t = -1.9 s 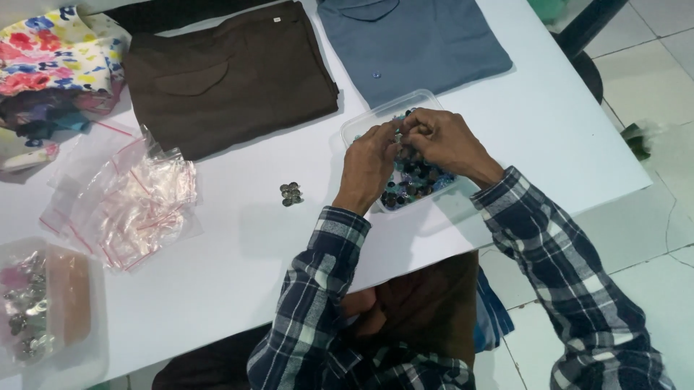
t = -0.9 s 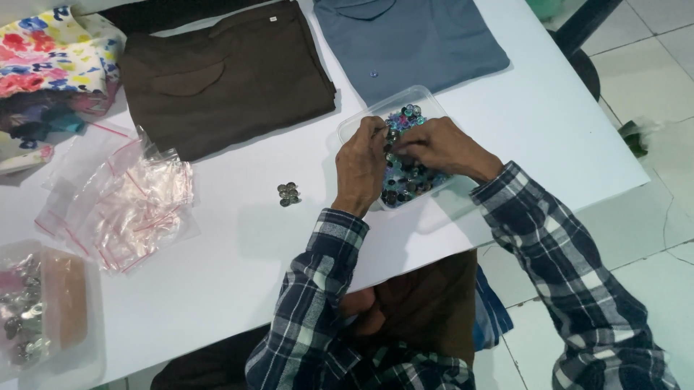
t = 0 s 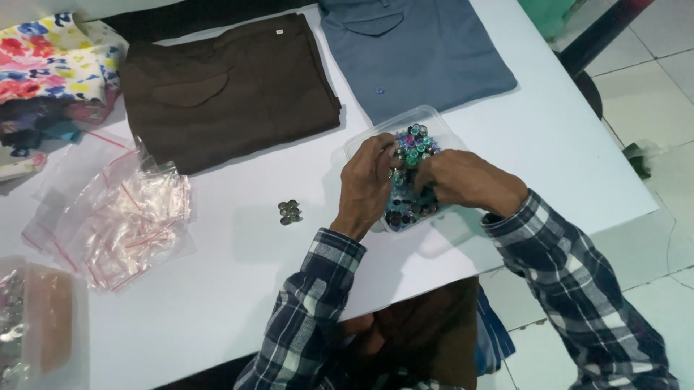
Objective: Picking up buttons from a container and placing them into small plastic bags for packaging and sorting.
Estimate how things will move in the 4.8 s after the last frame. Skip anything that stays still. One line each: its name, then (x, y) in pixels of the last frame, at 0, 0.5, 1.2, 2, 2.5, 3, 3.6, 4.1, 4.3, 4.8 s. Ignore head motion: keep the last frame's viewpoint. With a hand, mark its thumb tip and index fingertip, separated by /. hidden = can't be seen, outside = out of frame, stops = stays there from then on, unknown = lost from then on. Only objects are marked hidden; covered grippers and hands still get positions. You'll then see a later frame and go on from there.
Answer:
left hand: (389, 152)/(396, 142) (377, 146)/(382, 134) (377, 149)/(382, 134) (376, 147)/(382, 136) (375, 147)/(381, 135) (371, 145)/(376, 133) stops
right hand: (438, 185)/(418, 189) (431, 179)/(414, 180) (415, 179)/(402, 178) (413, 187)/(408, 183) (405, 188)/(399, 188) (396, 210)/(396, 208) (399, 181)/(387, 179) (425, 189)/(414, 186) (425, 193)/(409, 195) (431, 177)/(403, 180)

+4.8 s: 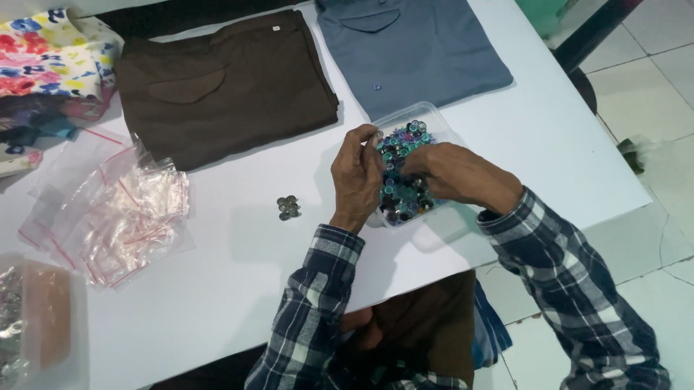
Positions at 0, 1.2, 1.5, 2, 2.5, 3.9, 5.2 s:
small dark metallic button: (378, 135) (379, 135) (379, 135) (380, 136) (381, 136) (381, 137) (386, 152)
left hand: (370, 141)/(376, 131) (370, 141)/(376, 132) (371, 142)/(376, 133) (370, 143)/(375, 134) (373, 143)/(379, 135) (373, 142)/(380, 137) (383, 154)/(387, 151)
right hand: (431, 174)/(403, 177) (406, 189)/(399, 182) (424, 167)/(410, 164) (415, 196)/(407, 189) (409, 167)/(401, 163) (409, 170)/(398, 163) (400, 150)/(390, 144)

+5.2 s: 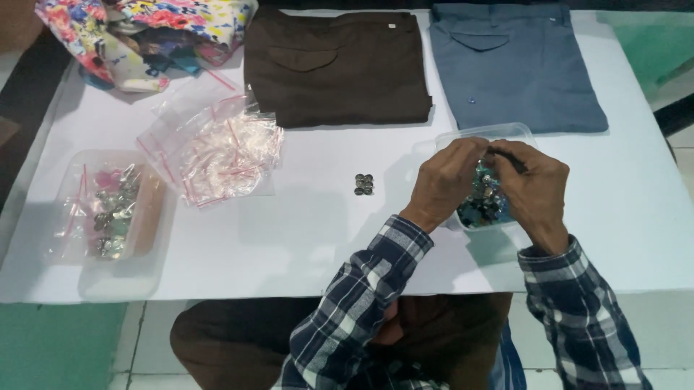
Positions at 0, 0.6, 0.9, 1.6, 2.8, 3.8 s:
small dark metallic button: (485, 151) (355, 208) (361, 201) stops
small dark metallic button: (491, 149) (371, 209) (368, 202) stops
left hand: (481, 152)/(485, 150) (352, 211)/(353, 209) (355, 205)/(359, 200) (354, 205)/(353, 197) stops
right hand: (495, 154)/(488, 145) (376, 208)/(374, 205) (371, 203)/(372, 199) (369, 205)/(375, 192) (373, 205)/(377, 189) (365, 205)/(373, 188)

